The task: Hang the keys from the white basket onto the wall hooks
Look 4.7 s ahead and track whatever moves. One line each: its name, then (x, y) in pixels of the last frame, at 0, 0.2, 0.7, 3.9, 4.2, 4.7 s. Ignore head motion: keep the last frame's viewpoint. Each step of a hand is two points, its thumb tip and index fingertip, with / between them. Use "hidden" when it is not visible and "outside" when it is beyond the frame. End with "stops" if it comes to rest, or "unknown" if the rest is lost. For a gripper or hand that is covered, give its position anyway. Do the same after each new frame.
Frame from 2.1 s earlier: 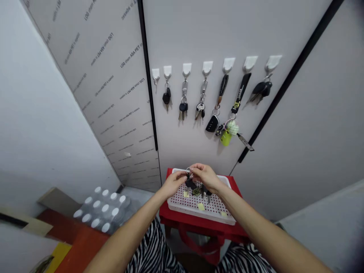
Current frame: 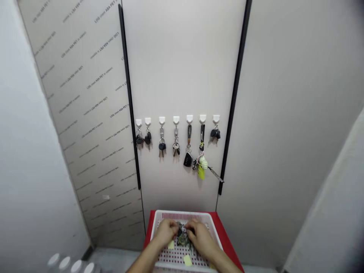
silver and black keys on a metal clip: (176, 144) (176, 144) (176, 144) (171, 122) (176, 156) hidden
large bunch of black-headed keys: (215, 134) (215, 134) (215, 134) hidden (200, 139) hidden
left hand: (178, 232)/(180, 235) (177, 233)/(179, 231) (187, 162)/(172, 136) (173, 114)/(174, 116) (182, 148)/(180, 153) (146, 154)/(141, 149)
right hand: (191, 231)/(184, 232) (190, 229)/(183, 225) (201, 160)/(206, 135) unknown

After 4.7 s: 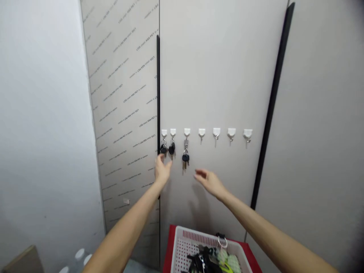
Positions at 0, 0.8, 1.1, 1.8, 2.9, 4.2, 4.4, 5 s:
bunch of black and silver keys on a ring: (164, 149) (162, 129) (172, 132) (192, 224) hidden hidden hidden hidden
small bunch of black-headed keys: (172, 149) (172, 140) (172, 137) (197, 233) hidden hidden hidden hidden
black-headed keys on a metal clip: (186, 155) (193, 139) (191, 138) (210, 221) hidden hidden hidden hidden
black strap keychain with green charms: (226, 262) (226, 262) (226, 262) (226, 262) (224, 267) outside outside (221, 251)
left hand: (171, 164)/(167, 158) (163, 135)/(161, 134) (170, 132)/(169, 133) (186, 229)/(188, 231) (198, 241)/(200, 240) (214, 176)/(221, 202) (217, 210)/(218, 232) (213, 230)/(212, 223)
right hand: (196, 176)/(194, 173) (188, 132)/(189, 138) (184, 131)/(184, 134) (205, 218)/(205, 224) (219, 240)/(212, 231) (250, 181)/(246, 207) (222, 216)/(230, 238) (218, 238)/(217, 243)

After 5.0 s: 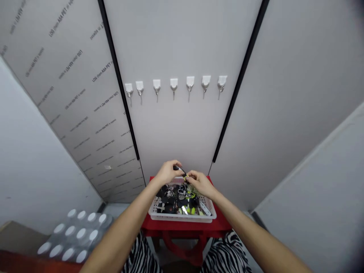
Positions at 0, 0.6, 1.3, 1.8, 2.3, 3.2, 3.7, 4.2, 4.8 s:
car key fob with leather strap: hidden hidden hidden hidden hidden (182, 189) (187, 171) (204, 125) (207, 114)
black strap keychain with green charms: (187, 186) (198, 168) (223, 127) (216, 128) (213, 129) stops
left hand: (182, 173)/(182, 169) (198, 141)/(195, 134) (223, 89)/(219, 90) (222, 91)/(224, 91) (184, 173)/(186, 173) (180, 185)/(182, 178) (184, 178)/(187, 176) (200, 129)/(202, 134) (205, 117)/(206, 119)
right hand: (186, 178)/(186, 181) (198, 150)/(195, 154) (229, 92)/(223, 98) (222, 95)/(217, 102) (202, 163)/(199, 162) (181, 193)/(178, 194) (187, 168)/(184, 172) (203, 112)/(199, 121) (205, 100)/(202, 110)

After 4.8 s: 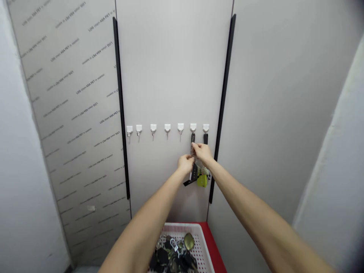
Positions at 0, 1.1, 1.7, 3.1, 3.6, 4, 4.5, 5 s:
black-headed keys on a metal clip: hidden hidden (176, 233) (181, 147) (178, 152) (178, 155) stops
left hand: (194, 158)/(196, 159) (165, 253)/(169, 248) (178, 246)/(182, 244) (182, 147)/(184, 149) (179, 159)/(179, 160) (163, 235)/(166, 231) (163, 254)/(170, 249) (160, 250)/(168, 249)
right hand: (192, 143)/(192, 151) (173, 251)/(173, 250) (176, 225)/(176, 227) (181, 137)/(183, 135) (181, 151)/(182, 147) (179, 232)/(177, 231) (177, 258)/(172, 249) outside/(171, 266)

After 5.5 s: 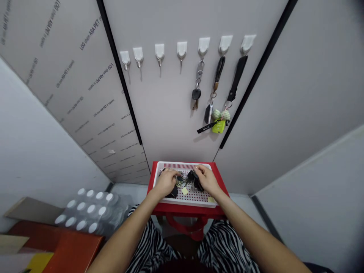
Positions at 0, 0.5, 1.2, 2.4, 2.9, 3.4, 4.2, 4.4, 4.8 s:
bunch of black and silver keys on a ring: hidden hidden (181, 174) (182, 75) (180, 81) stops
silver and black keys on a metal clip: hidden hidden hidden hidden hidden (188, 192) (189, 185) (190, 184) (185, 181)
left hand: (173, 178)/(180, 176) (171, 182)/(175, 178) (181, 175)/(183, 166) unknown
right hand: (194, 169)/(194, 173) (186, 182)/(185, 184) (183, 170)/(182, 173) (186, 60)/(181, 60) (191, 88)/(187, 85) (194, 178)/(190, 177) (189, 186)/(189, 186) (191, 179)/(189, 177) (196, 172)/(193, 170)

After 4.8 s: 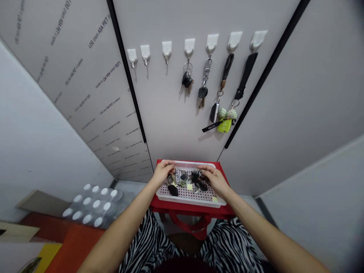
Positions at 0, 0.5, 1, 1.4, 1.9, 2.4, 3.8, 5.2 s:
silver and black keys on a metal clip: (189, 180) (183, 176) (177, 173) (184, 171) (172, 116) (169, 86) (167, 91) (167, 91)
left hand: (174, 166)/(177, 165) (174, 170)/(174, 172) (176, 165)/(178, 169) (182, 167)/(186, 166) (172, 101)/(175, 107) (169, 64)/(170, 71) (184, 178)/(183, 182) (173, 162)/(174, 164)
right hand: (201, 171)/(198, 169) (189, 175)/(187, 175) (181, 174)/(179, 175) (185, 161)/(184, 163) (172, 100)/(169, 91) (169, 71)/(162, 72) (199, 184)/(197, 185) (176, 186)/(178, 184)

